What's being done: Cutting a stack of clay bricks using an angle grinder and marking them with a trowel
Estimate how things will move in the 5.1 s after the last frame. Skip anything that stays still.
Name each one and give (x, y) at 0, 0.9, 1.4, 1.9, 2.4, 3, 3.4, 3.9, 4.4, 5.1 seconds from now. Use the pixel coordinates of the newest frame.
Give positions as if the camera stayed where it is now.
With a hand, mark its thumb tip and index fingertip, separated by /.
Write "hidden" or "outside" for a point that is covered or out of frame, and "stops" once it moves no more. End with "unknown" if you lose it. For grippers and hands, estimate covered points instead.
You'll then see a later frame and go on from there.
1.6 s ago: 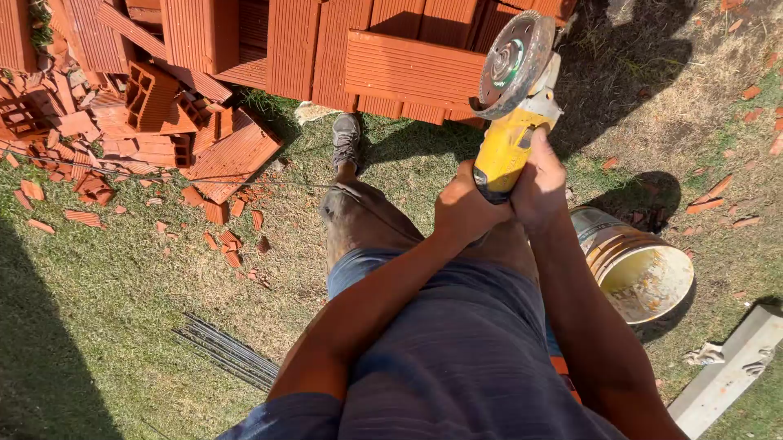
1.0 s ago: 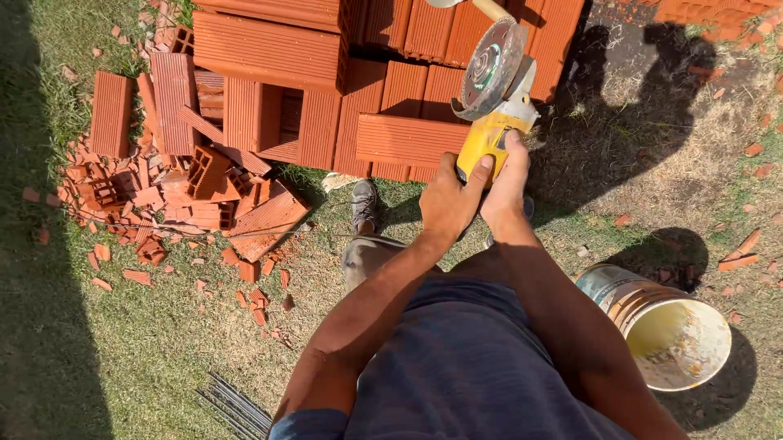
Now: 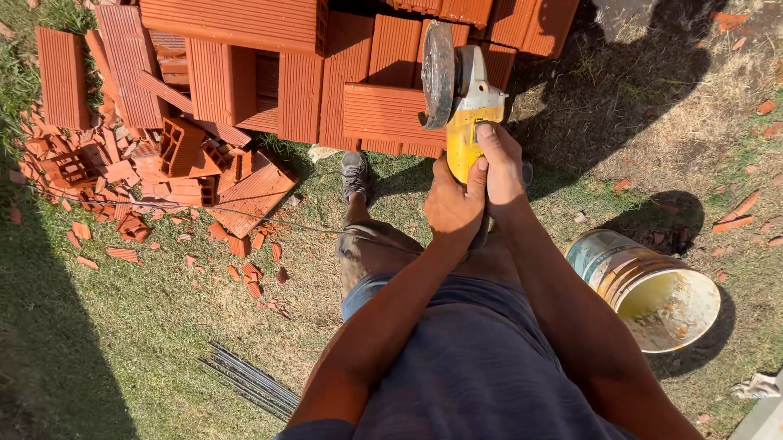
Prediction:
yellow angle grinder: (472, 117) (470, 133) (492, 157) (488, 178) (479, 194) (469, 192) stops
left hand: (480, 160)/(453, 164) (483, 177)/(454, 179) (500, 195)/(476, 199) (488, 229)/(471, 219) (480, 248)/(463, 228) (474, 244)/(459, 228) (473, 243)/(458, 227) stops
right hand: (476, 125)/(462, 131) (474, 140)/(468, 140) (503, 161)/(489, 169) (503, 177)/(486, 185) (492, 192)/(476, 197) (480, 186)/(470, 193) (479, 184)/(467, 192) stops

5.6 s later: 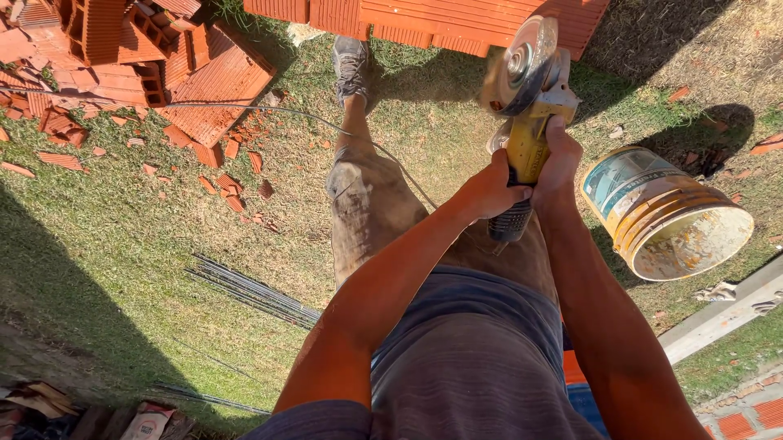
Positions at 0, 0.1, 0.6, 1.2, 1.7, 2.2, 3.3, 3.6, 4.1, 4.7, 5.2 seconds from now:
yellow angle grinder: (536, 116) (536, 115) (537, 111) (540, 104) (543, 97) (546, 90) (555, 71) (556, 66) (559, 59) (567, 44) (579, 21)
left hand: (531, 194)/(510, 169) (530, 191)/(510, 168) (532, 187)/(511, 164) (534, 183)/(513, 158) (535, 176)/(515, 152) (539, 172)/(517, 146) (549, 155)/(523, 123) (552, 153)/(527, 124) (553, 144)/(529, 115) (559, 133)/(536, 108) (565, 115)/(542, 92)
right hand: (555, 108)/(533, 128) (556, 111)/(533, 130) (558, 102)/(531, 123) (559, 95)/(532, 114) (563, 88)/(537, 112) (564, 78)/(537, 103) (579, 57)/(548, 84) (577, 53)/(550, 83) (584, 55)/(554, 66) (594, 36)/(561, 48) (604, 13)/(578, 48)

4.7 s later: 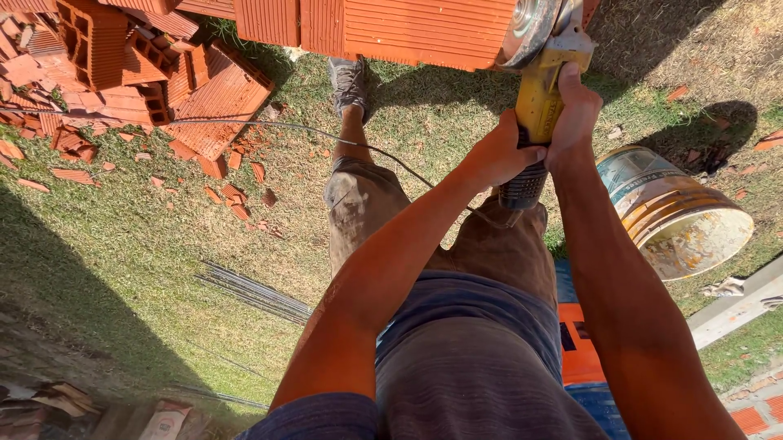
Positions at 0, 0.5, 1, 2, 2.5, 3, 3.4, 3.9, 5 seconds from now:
yellow angle grinder: (548, 67) (558, 46) (575, 51) (508, 162) (502, 158) (503, 156) (503, 153) (502, 150) (511, 130)
left hand: (543, 153)/(522, 126) (548, 135)/(528, 111) (554, 147)/(537, 106) (497, 213)/(485, 170) (496, 206)/(486, 161) (498, 202)/(491, 159) (499, 197)/(493, 155) (500, 190)/(496, 151) (506, 185)/(497, 147)
right hand: (572, 62)/(543, 70) (580, 41)/(558, 72) (598, 50)/(573, 78) (525, 161)/(512, 165) (518, 160)/(509, 150) (520, 161)/(512, 147) (518, 154)/(519, 135) (515, 155)/(516, 138) (529, 129)/(515, 127)

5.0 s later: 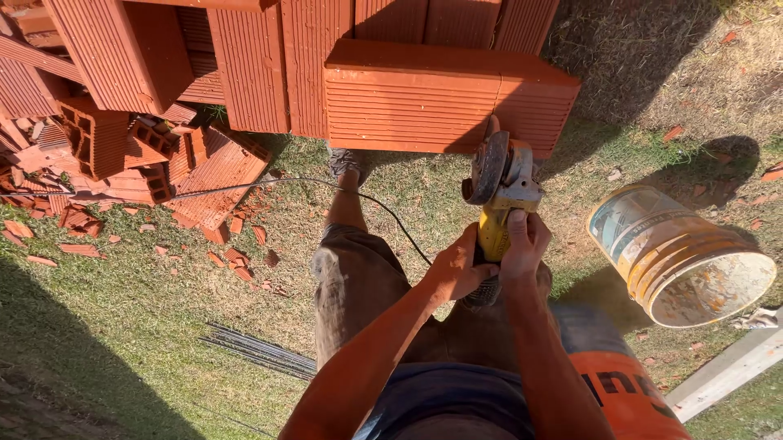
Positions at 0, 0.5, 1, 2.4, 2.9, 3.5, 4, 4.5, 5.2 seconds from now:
yellow angle grinder: (502, 208) (509, 201) (523, 180) (527, 163) (506, 205) (500, 239) (569, 248) (554, 266) (562, 268)
ribbed orange clay brick: (447, 101) (447, 101) (447, 101) (447, 101) (447, 101) (447, 101) (448, 111) (474, 74) (485, 75)
left hand: (502, 267)/(490, 225) (510, 276)/(494, 238) (529, 258)/(506, 225) (534, 252)/(510, 219) (511, 284)/(492, 248) (497, 323)/(482, 272) (411, 107)/(466, 86) (436, 118)/(510, 40) (454, 62)/(494, 7)
right hand: (520, 208)/(506, 202) (522, 196)/(507, 221) (537, 179)/(528, 203) (532, 157)/(519, 186) (518, 204)/(506, 222) (510, 243)/(499, 262) (597, 256)/(578, 233) (581, 273)/(570, 248) (587, 271)/(573, 283)

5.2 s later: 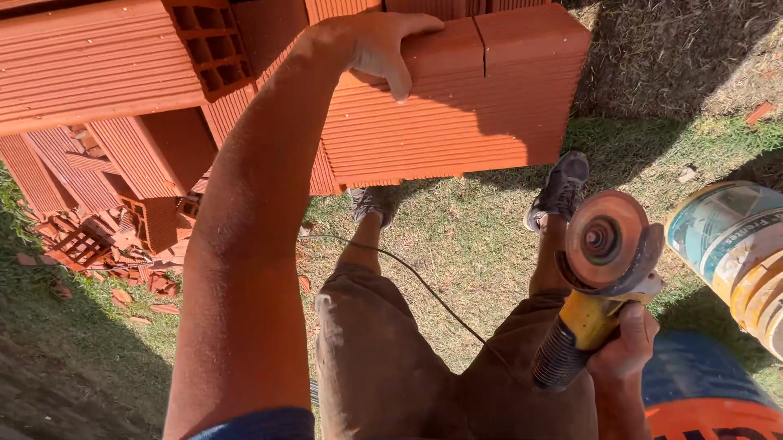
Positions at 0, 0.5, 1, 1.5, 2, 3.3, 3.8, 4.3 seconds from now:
yellow angle grinder: (602, 301) (560, 253) (525, 243) (533, 211) (540, 89) (536, 83) (537, 97) (532, 111)
left hand: (397, 94)/(440, 27) (434, 176)/(432, 141) (531, 308)/(504, 243) (536, 289)/(507, 215) (563, 192)/(511, 115) (564, 182)/(513, 111) (564, 195)/(515, 124) (555, 206)/(507, 138)
right hand: (635, 304)/(620, 320) (586, 251)/(571, 269) (540, 240)/(527, 252) (557, 209)/(544, 226) (558, 79)/(539, 105) (557, 70)/(543, 94) (548, 82)/(547, 104) (559, 103)/(564, 128)

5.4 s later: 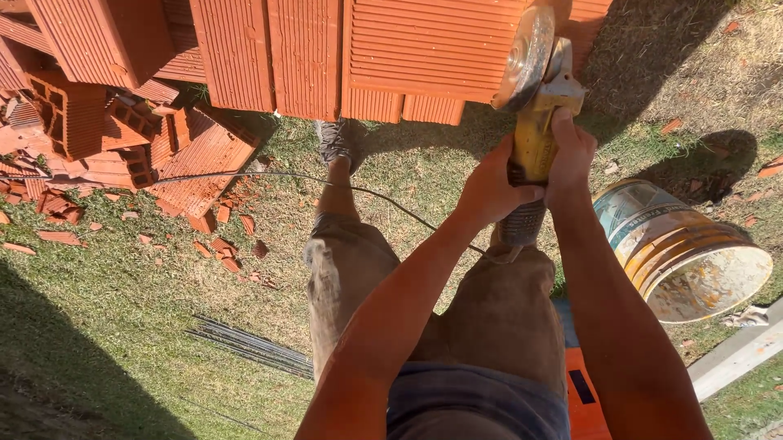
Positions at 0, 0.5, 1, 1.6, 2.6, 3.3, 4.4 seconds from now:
yellow angle grinder: (541, 112) (537, 123) (530, 135) (527, 143) (544, 108) (553, 82) (559, 65)
left hand: (552, 196)/(518, 132) (545, 204)/(515, 139) (537, 215)/(507, 152) (533, 218)/(505, 159) (554, 191)/(518, 131) (564, 171)/(531, 108) (567, 160)/(531, 95)
right hand: (556, 101)/(534, 136) (548, 113)/(533, 151) (542, 130)/(530, 161) (540, 139)/(524, 163) (558, 102)/(546, 134) (571, 73)/(548, 111) (568, 49)/(557, 97)

